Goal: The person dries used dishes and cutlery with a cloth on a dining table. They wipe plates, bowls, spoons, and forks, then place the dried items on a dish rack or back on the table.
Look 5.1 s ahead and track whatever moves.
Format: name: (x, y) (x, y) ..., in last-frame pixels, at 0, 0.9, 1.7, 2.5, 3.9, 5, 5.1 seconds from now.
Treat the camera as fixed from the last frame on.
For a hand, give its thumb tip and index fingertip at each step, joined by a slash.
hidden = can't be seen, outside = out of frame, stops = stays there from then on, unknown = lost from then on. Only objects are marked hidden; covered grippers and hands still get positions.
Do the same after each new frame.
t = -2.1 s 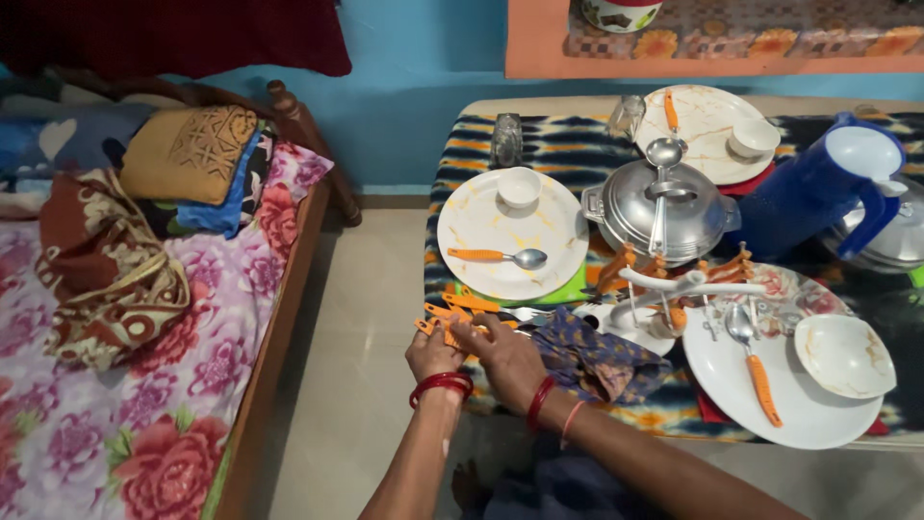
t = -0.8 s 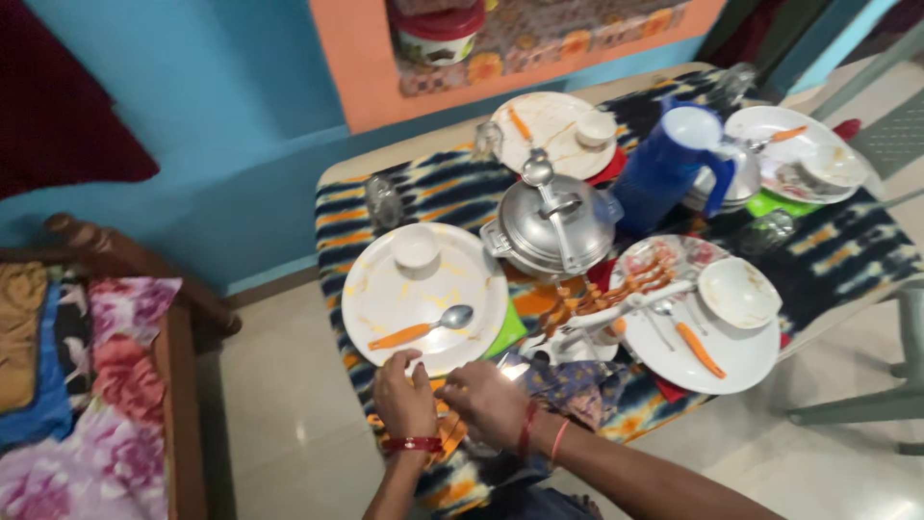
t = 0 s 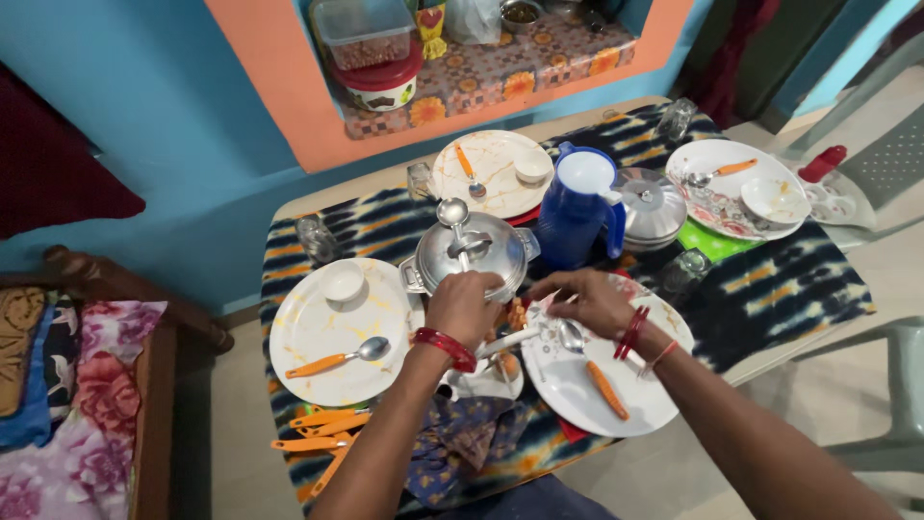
pair of orange-handled spoons: hidden (517, 303) (509, 285) (494, 272) (504, 269) (465, 240) (459, 241)
left hand: (500, 302)/(502, 284) (504, 301)/(512, 286) (509, 277)/(507, 267) (492, 256)/(492, 255) (494, 255)/(498, 251) (456, 208)/(467, 211) (450, 208)/(462, 212)
right hand: (552, 309)/(534, 292) (523, 302)/(511, 295) (514, 287)/(509, 287) (523, 315)/(507, 314) (508, 262)/(506, 266) (535, 340)/(518, 325) (530, 338)/(517, 328)

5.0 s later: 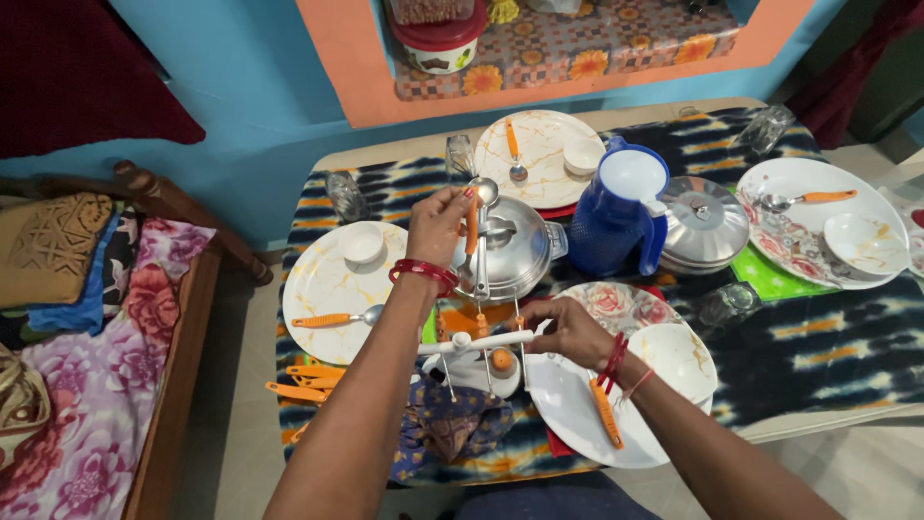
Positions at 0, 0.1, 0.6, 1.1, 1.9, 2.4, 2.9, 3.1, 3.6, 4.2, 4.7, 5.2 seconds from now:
pair of orange-handled spoons: (471, 231) (465, 231) (445, 222) (423, 221) (283, 205) (229, 324) (287, 360) (321, 354) (348, 354) (338, 385) (310, 385) hidden
orange-handled spoon: hidden hidden (516, 299) (515, 297) (499, 213) (274, 446) (314, 430) (317, 432) (328, 427) stops
left hand: (467, 195)/(479, 201) (461, 194)/(473, 200) (438, 186)/(450, 190) (412, 181)/(426, 186) (220, 169)/(235, 170) (173, 302)/(191, 310) (240, 346)/(251, 351) (276, 340)/(286, 340) (310, 347)/(323, 339) (316, 371)/(319, 366) (298, 370)/(301, 369) (289, 347)/(288, 340)
right hand: (527, 347)/(513, 328) (521, 345)/(510, 331) (521, 305)/(513, 290) (509, 299)/(500, 291) (485, 231)/(483, 218) (247, 499)/(233, 489) (265, 485)/(256, 472) (271, 474)/(260, 457) (314, 425)/(298, 399) (321, 419)/(315, 394) (317, 397)/(314, 374) (290, 411)/(290, 387)

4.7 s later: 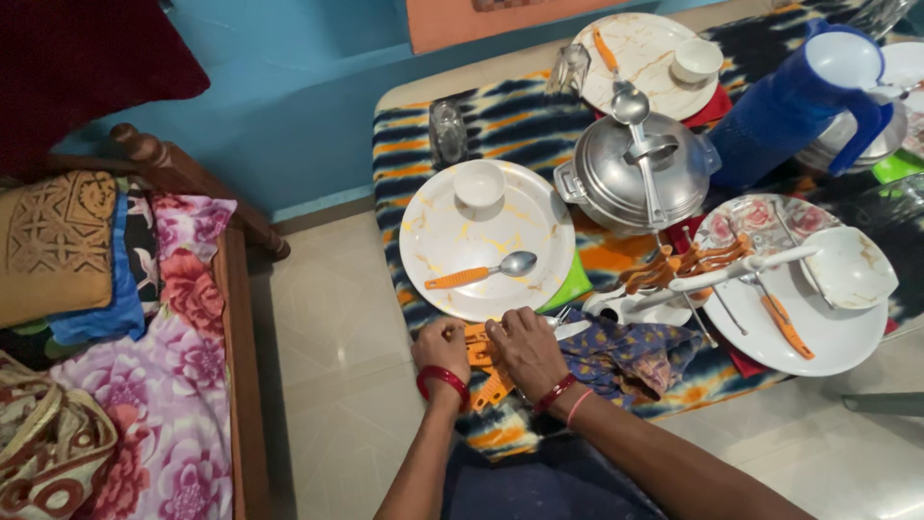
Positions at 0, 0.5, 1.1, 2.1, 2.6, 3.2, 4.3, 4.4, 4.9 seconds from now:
bunch of orange-handled spoons: hidden hidden hidden hidden (717, 227) (715, 227) (708, 222) (710, 218) (710, 194)
left hand: (457, 324)/(457, 324) (470, 297)/(466, 290) (726, 200)/(734, 187) (749, 220)/(747, 217) (739, 218)/(734, 209) (738, 218)/(735, 209) (733, 201)/(733, 201) (734, 212)/(732, 202) (678, 210)/(673, 211)
right hand: (498, 350)/(488, 325) (508, 365)/(503, 339) (838, 171)/(823, 158) (738, 257)/(714, 256) (730, 233)/(705, 228) (729, 220)/(705, 221) (710, 228)/(700, 221) (713, 221)/(704, 216) (715, 203)/(705, 205)

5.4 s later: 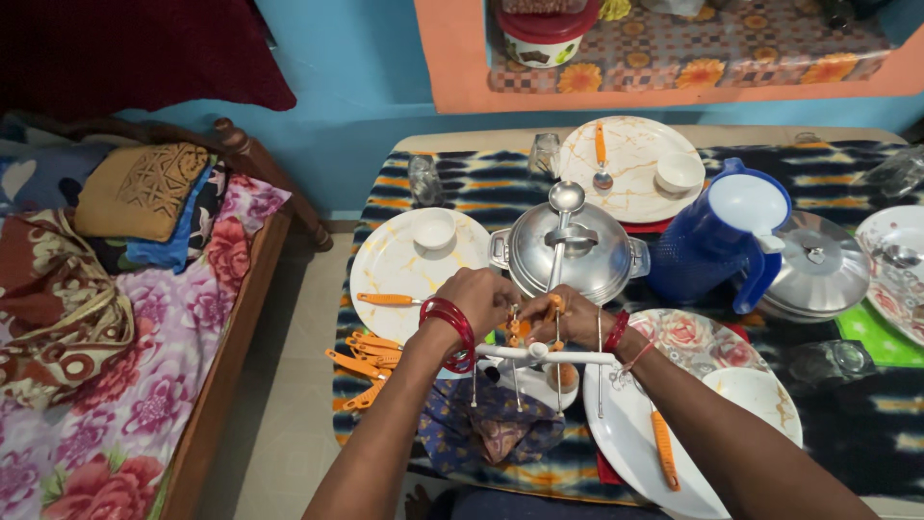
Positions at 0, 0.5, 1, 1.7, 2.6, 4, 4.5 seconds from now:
bunch of orange-handled spoons: (554, 306) (550, 305) (556, 298) (552, 305) (554, 296) (545, 293) (605, 264)
orange-handled spoon: hidden hidden hidden (496, 286) (500, 307) (510, 304) (470, 255)
left hand: (506, 309)/(515, 300) (506, 304)/(519, 301) (514, 311)/(521, 302) (490, 270)/(495, 271) (494, 285)/(497, 287) (504, 293)/(512, 291) (449, 233)/(453, 222)
right hand: (532, 342)/(518, 325) (526, 337)/(516, 331) (526, 318)/(522, 316) (529, 344)/(514, 327) (522, 315)/(516, 309) (521, 306)/(517, 303) (595, 254)/(595, 252)

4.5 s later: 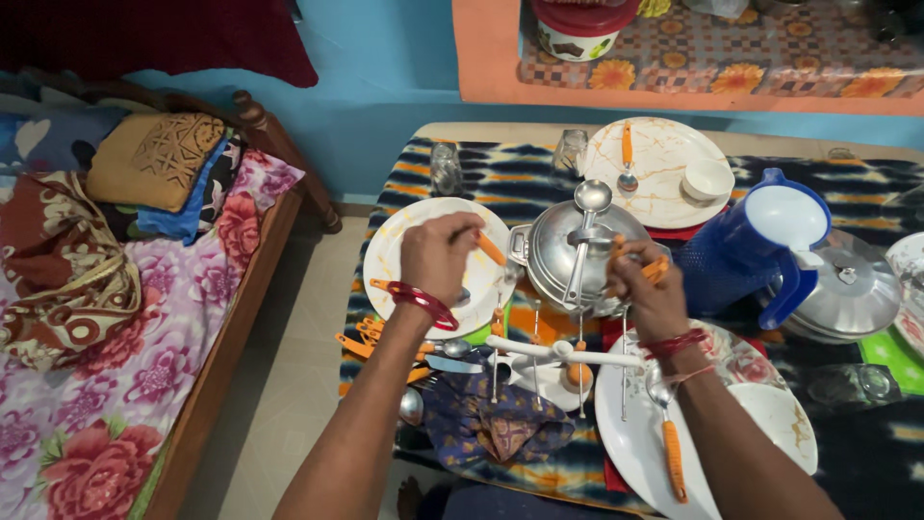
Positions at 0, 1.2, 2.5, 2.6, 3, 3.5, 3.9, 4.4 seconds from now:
white cutlery stand: (556, 360) (556, 360) (556, 360) (556, 360) (536, 368) (544, 370) (541, 366) (550, 368)
bunch of orange-handled spoons: (642, 274) (293, 370) (299, 356) (299, 356) hidden hidden hidden hidden
orange-handled spoon: (494, 254) (404, 339) hidden hidden hidden hidden hidden hidden
small orange-handled spoon: hidden hidden hidden hidden (501, 334) (500, 338) (499, 318) (493, 313)
left hand: (474, 230)/(479, 219) (366, 334)/(373, 330) (424, 293)/(431, 286) (435, 298)/(446, 290) (487, 332)/(507, 309) (494, 336)/(500, 321) (493, 319)/(500, 303) (491, 313)/(492, 299)
right hand: (621, 261)/(620, 259) (360, 386)/(366, 373) (383, 380)/(390, 374) (394, 376)/(394, 365) (511, 323)/(500, 313) (502, 328)/(499, 314) (508, 315)/(499, 287) (504, 306)/(504, 295)

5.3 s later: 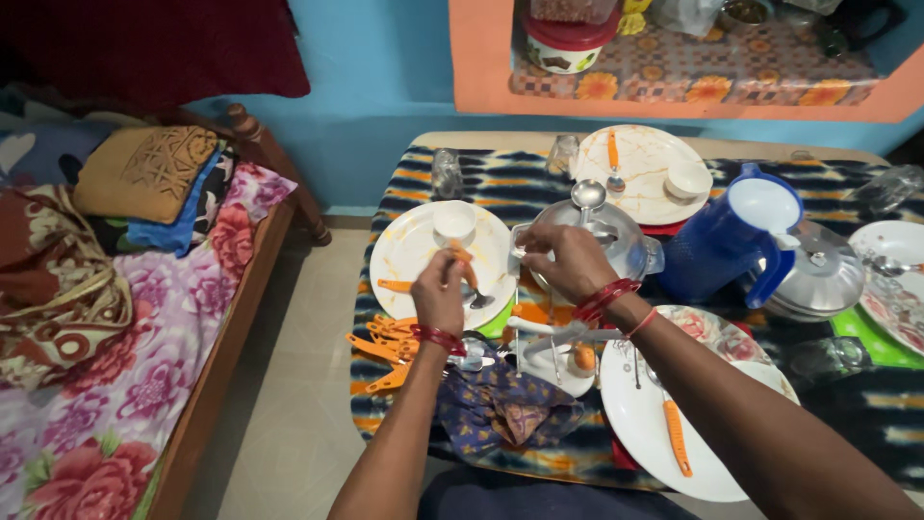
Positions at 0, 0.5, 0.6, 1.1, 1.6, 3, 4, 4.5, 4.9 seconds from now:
blue patterned cloth: (505, 412) (505, 412) (505, 412) (469, 413) (466, 421) (627, 465) (619, 298) (651, 360) (640, 353)
white cutlery stand: (563, 344) (560, 351) (560, 351) (560, 351) (560, 351) (560, 351) (580, 364) (571, 372) (571, 371)
small orange-handled spoon: (468, 274) (420, 322) stops
left hand: (459, 265)/(461, 259) (370, 316)/(368, 321) (377, 329)/(373, 334) (394, 350)/(395, 359) (423, 407)/(452, 374) (506, 320)/(519, 289) (595, 319)/(592, 295) (587, 317)/(589, 304) (587, 321)/(590, 304)
right hand: (524, 256)/(519, 243) (406, 421)/(396, 409) (415, 432)/(406, 422) (463, 446)/(473, 384) (456, 440)/(471, 396) (633, 483)/(679, 409) (627, 310)/(627, 284) (664, 373)/(641, 344) (665, 379)/(641, 342)

